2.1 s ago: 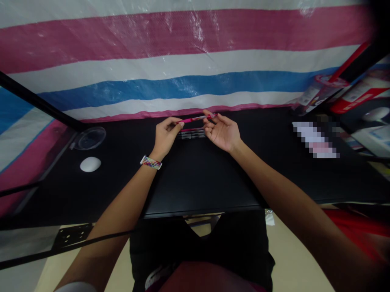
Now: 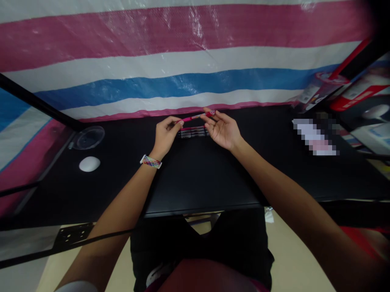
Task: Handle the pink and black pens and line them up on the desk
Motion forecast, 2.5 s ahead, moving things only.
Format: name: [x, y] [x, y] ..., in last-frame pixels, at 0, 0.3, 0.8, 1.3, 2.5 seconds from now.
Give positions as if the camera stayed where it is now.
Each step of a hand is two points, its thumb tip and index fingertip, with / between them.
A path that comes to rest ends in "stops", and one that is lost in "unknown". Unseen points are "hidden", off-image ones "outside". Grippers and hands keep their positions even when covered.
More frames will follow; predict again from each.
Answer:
pink pen: [195, 117] [195, 117] [196, 118] [194, 125] [191, 126]
left hand: [184, 122]/[183, 123] [185, 121]/[184, 125] [182, 123]/[184, 120] [180, 125]/[183, 125] [163, 149]/[167, 147]
right hand: [213, 110]/[203, 110] [215, 109]/[205, 109] [210, 115]/[209, 114] [209, 126]/[203, 123] [226, 144]/[221, 146]

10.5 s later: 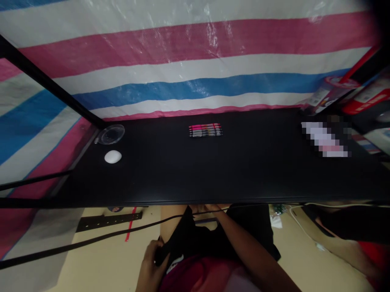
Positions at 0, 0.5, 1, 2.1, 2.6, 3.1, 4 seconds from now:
black pen: [205, 135] [205, 135] [205, 135] [205, 135] [205, 135] [204, 142] [205, 118]
left hand: [170, 250]/[164, 246] [168, 246]/[165, 239] [153, 203]/[155, 207] [186, 116]/[187, 115] [189, 118]/[195, 117] [188, 123]/[192, 124] [199, 119]/[200, 121]

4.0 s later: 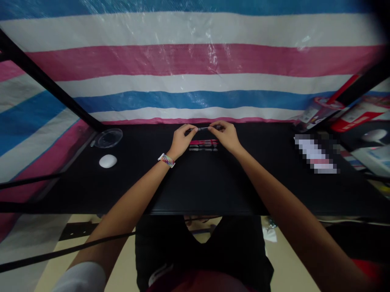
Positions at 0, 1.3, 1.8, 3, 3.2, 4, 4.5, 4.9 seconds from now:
left hand: [197, 129]/[198, 131] [193, 128]/[191, 129] [192, 129]/[191, 126] [185, 129]/[185, 126] [185, 129]/[185, 126] [187, 127]/[187, 135] [194, 135]/[186, 116] [193, 133]/[189, 120]
right hand: [209, 128]/[210, 127] [214, 130]/[216, 128] [214, 130]/[216, 128] [221, 128]/[223, 125] [221, 127]/[223, 125] [214, 133]/[215, 129] stops

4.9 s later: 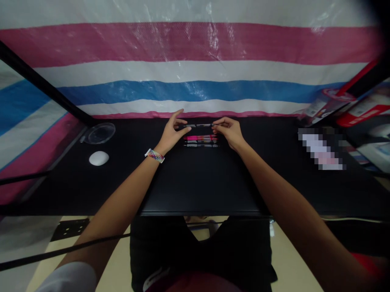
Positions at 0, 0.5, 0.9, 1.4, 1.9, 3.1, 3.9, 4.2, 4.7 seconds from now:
left hand: [191, 127]/[187, 114] [188, 124]/[188, 125] [187, 122]/[187, 122] [188, 122]/[188, 119] [189, 123]/[189, 119] [189, 122]/[189, 119] [189, 123]/[189, 119] [189, 123]/[189, 120] [192, 131]/[192, 129]
right hand: [213, 127]/[215, 124] [212, 126]/[215, 123] [218, 120]/[207, 118] [217, 118]/[208, 116] [219, 118]/[210, 114] [220, 118]/[214, 114] [220, 117]/[211, 114] [220, 113]/[210, 114] [213, 130]/[207, 130]

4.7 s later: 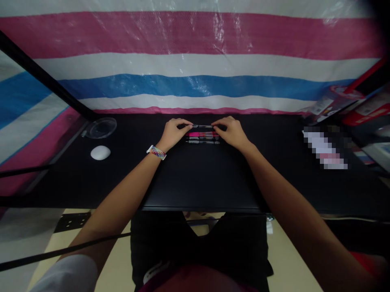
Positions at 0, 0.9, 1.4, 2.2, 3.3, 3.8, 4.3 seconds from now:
black pen: [202, 142] [202, 142] [200, 144] [205, 127] [201, 119] stops
left hand: [194, 127]/[194, 125] [193, 120]/[198, 120] [188, 120]/[192, 122] [198, 124]/[199, 126] [190, 117]/[189, 120] [189, 119]/[185, 117] [188, 118]/[186, 122]
right hand: [215, 127]/[209, 126] [216, 122]/[209, 118] [198, 143]/[197, 146] [209, 123]/[210, 125] [216, 121]/[217, 119] stops

